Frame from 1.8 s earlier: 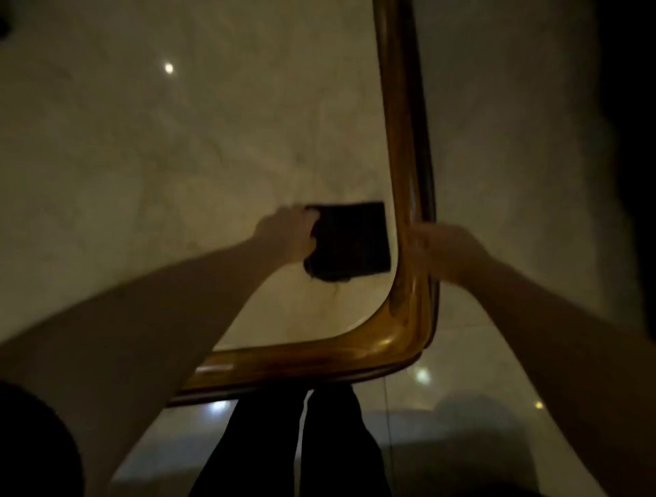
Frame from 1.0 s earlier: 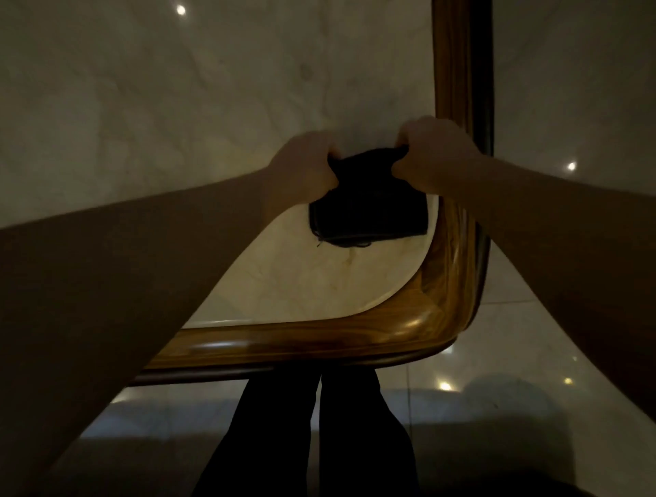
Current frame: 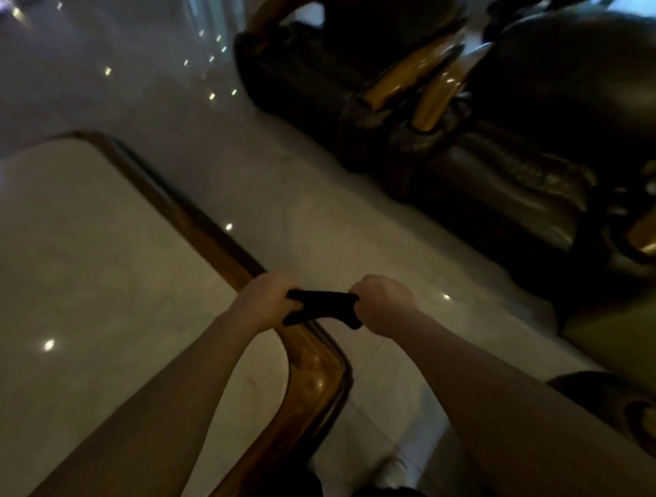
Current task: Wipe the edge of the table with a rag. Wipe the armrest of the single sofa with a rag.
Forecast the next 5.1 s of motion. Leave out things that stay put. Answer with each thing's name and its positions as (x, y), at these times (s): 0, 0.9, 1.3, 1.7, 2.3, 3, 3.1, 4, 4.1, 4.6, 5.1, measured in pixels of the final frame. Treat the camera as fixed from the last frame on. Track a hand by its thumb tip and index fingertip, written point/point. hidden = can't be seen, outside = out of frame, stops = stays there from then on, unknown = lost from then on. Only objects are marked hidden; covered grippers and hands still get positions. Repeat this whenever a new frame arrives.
black folded rag: (323, 305) outside outside outside outside outside outside outside outside outside outside
left hand: (302, 302)/(305, 295) outside outside outside outside outside outside outside outside outside outside
right hand: (357, 300)/(354, 306) outside outside outside outside outside outside outside outside outside outside

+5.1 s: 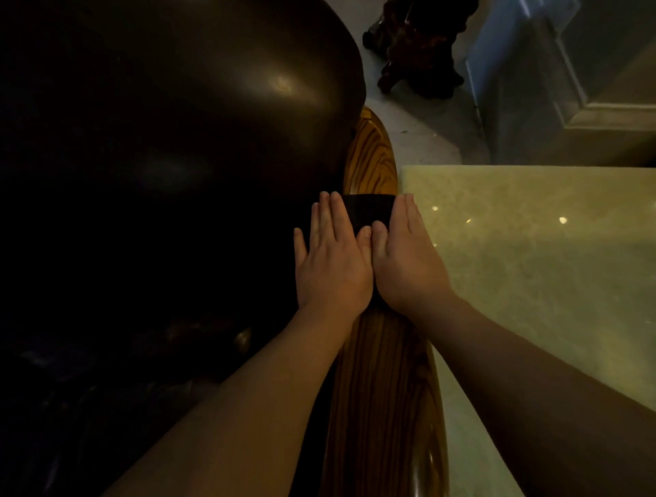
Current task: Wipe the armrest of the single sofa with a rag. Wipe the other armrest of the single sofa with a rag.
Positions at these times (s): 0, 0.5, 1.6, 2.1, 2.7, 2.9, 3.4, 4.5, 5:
black folded rag: (370, 243) (371, 231) (368, 490) outside outside outside outside hidden hidden
left hand: (364, 227)/(331, 193) (364, 215)/(332, 183) (359, 483)/(324, 415) outside/(325, 455) outside/(309, 434) (351, 481)/(317, 396) (367, 490)/(348, 470) unknown
right hand: (376, 222)/(403, 193) (375, 209)/(392, 189) (382, 474)/(415, 420) outside/(416, 455) outside/(407, 454) outside/(443, 443) (407, 468)/(411, 424) unknown

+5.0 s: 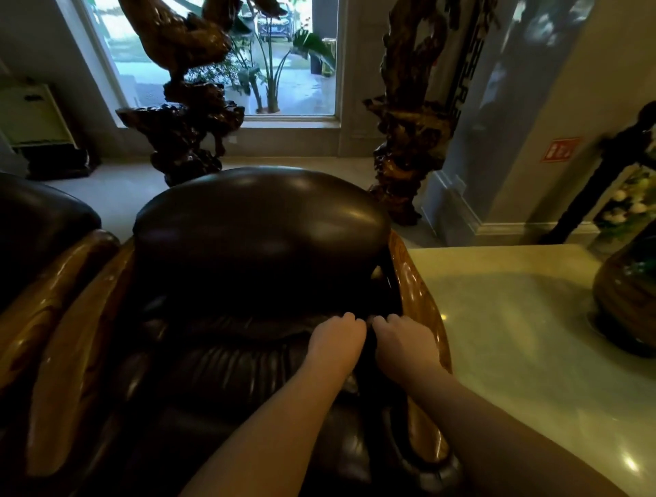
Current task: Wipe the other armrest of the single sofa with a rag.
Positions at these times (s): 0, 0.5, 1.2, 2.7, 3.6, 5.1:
black folded rag: (369, 343) (258, 365) outside (2, 362) (60, 349) (107, 280)
left hand: (351, 341)/(357, 324) (236, 371)/(239, 354) outside outside/(2, 352) (61, 343)/(65, 328) (107, 270)/(108, 259)
right hand: (375, 339)/(374, 331) (262, 355)/(269, 356) outside (15, 357)/(19, 363) (71, 338)/(85, 326) (111, 272)/(125, 261)

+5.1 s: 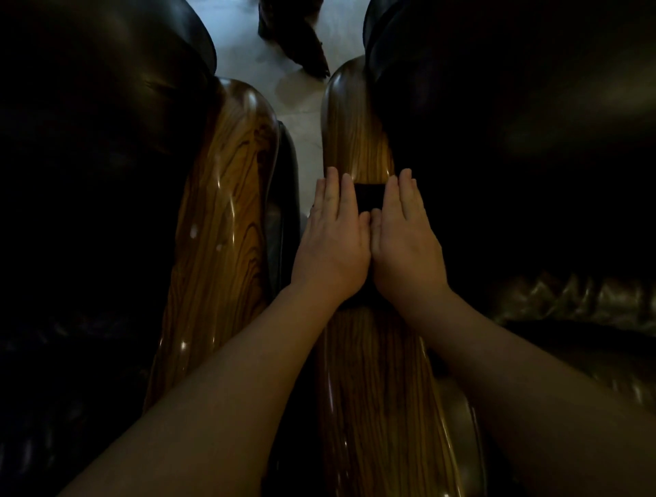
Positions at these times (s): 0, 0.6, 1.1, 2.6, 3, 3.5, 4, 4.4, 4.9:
black folded rag: (370, 238) (366, 206) (375, 292) (390, 479) (404, 480) outside hidden hidden hidden
left hand: (365, 210)/(343, 171) (362, 182)/(338, 147) (369, 268)/(343, 222) (352, 423)/(333, 360) (355, 423)/(353, 389) outside unknown
right hand: (378, 213)/(398, 174) (375, 195)/(375, 171) (389, 271)/(401, 230) (417, 428)/(447, 361) (434, 422)/(431, 392) outside unknown

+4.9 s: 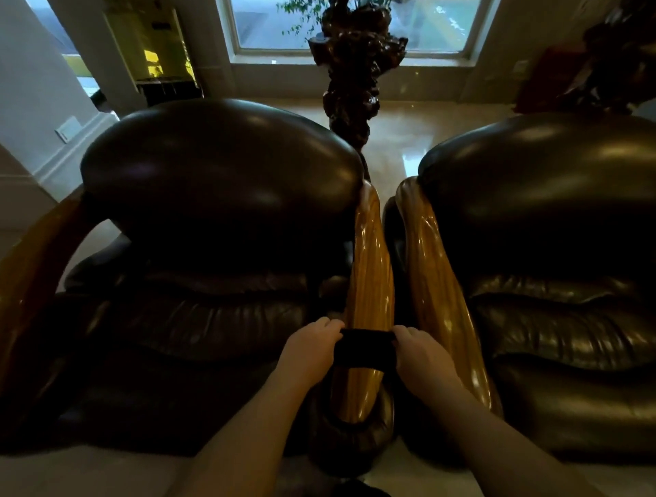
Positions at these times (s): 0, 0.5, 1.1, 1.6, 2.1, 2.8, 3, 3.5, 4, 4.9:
black folded rag: (365, 349) (371, 317) (370, 297) (368, 292) (367, 264) (365, 233) (366, 228) (367, 236) (369, 261) (368, 311)
left hand: (339, 335)/(345, 321) (351, 306)/(354, 298) (360, 282)/(351, 268) (364, 279)/(352, 265) (363, 249)/(350, 237) (359, 220)/(346, 207) (360, 214)/(348, 201) (362, 224)/(355, 212) (365, 249)/(359, 238) (364, 300)/(359, 286)
right hand: (387, 351)/(388, 344) (386, 310)/(386, 309) (381, 286)/(396, 275) (374, 280)/(392, 271) (370, 250)/(388, 242) (366, 219)/(382, 212) (365, 214)/(380, 208) (366, 222)/(380, 213) (371, 247)/(387, 238) (372, 298)/(390, 287)

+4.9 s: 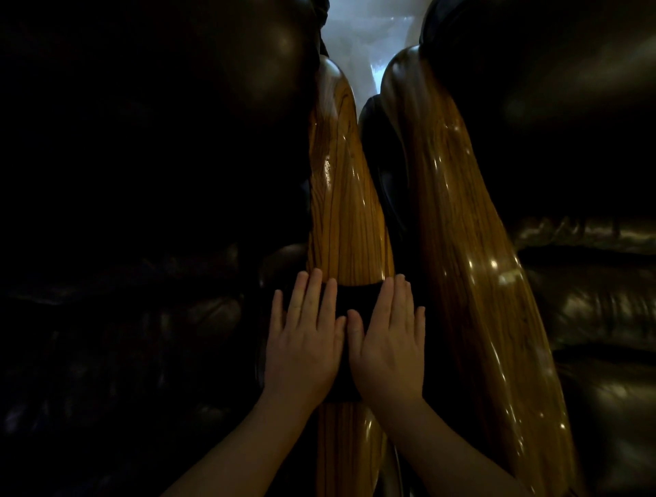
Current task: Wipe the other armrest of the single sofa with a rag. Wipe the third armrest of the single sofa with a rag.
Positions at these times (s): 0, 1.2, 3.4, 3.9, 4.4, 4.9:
black folded rag: (347, 340) (271, 463) hidden outside outside outside
left hand: (339, 318)/(325, 283) (217, 451)/(230, 408) unknown
right hand: (355, 313)/(389, 280) (306, 439)/(317, 443) unknown

